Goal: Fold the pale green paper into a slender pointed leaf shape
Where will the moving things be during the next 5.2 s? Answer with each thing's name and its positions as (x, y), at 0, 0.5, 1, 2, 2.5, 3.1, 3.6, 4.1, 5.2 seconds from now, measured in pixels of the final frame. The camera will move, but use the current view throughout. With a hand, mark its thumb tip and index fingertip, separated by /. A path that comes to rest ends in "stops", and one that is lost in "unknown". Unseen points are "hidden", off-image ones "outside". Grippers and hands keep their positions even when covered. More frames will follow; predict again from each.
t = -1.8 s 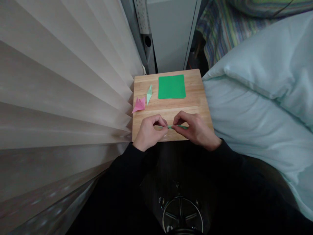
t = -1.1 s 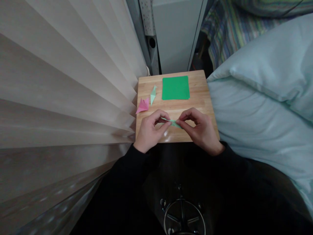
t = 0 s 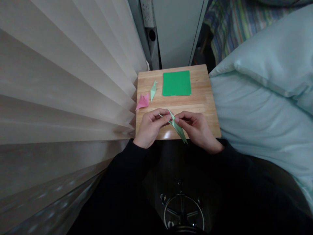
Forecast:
pale green folded paper: (177, 125) (172, 126) (170, 124) (170, 129) (172, 123) (169, 131) (170, 131) (172, 128) (174, 117)
left hand: (175, 117)/(172, 116) (172, 113)/(170, 115) (170, 111)/(167, 115) (173, 114)/(168, 119) (172, 114)/(169, 114) (179, 122)/(178, 124) (180, 121)/(177, 123) (182, 119)/(178, 122) (178, 120)/(175, 120)
right hand: (172, 120)/(173, 124) (169, 126)/(173, 126) (169, 129)/(171, 126) (168, 126)/(171, 128) (173, 122)/(175, 128) (176, 118)/(179, 119) (178, 119)/(180, 121) (180, 114)/(180, 119) (181, 111)/(185, 115)

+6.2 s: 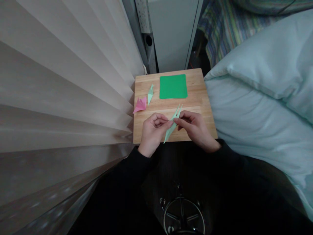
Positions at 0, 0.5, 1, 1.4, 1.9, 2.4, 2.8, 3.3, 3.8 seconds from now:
pale green folded paper: (173, 124) (172, 130) (173, 127) (174, 130) (176, 130) (174, 123) (168, 123) (169, 123) (172, 127)
left hand: (175, 122)/(167, 121) (177, 125)/(172, 124) (170, 123)/(172, 118) (173, 131)/(169, 124) (176, 132)/(172, 128) (168, 116)/(168, 122) (169, 120)/(164, 121) (172, 122)/(165, 120) (173, 125)/(168, 125)
right hand: (172, 120)/(178, 125) (170, 125)/(175, 127) (174, 119)/(175, 120) (174, 126)/(174, 123) (175, 123)/(175, 122) (171, 124)/(169, 124) (173, 126)/(169, 129) (172, 125)/(174, 124) (173, 130)/(178, 128)

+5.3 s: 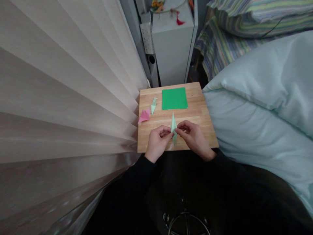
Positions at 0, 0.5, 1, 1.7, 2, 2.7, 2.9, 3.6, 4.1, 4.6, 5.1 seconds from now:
left hand: (176, 134)/(172, 133) (175, 133)/(173, 125) (174, 133)/(173, 125) (175, 131)/(175, 128) (175, 131)/(173, 128) (172, 129)/(168, 126) (172, 128)/(169, 129) (174, 132)/(170, 125) (173, 130)/(171, 125) (172, 129)/(169, 124) (173, 129)/(171, 128)

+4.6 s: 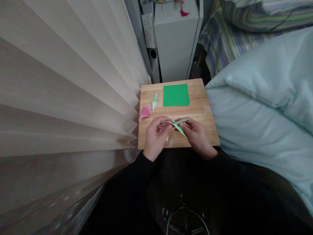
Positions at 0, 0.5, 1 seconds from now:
left hand: (173, 125)/(171, 121) (175, 126)/(173, 125) (176, 125)/(173, 127)

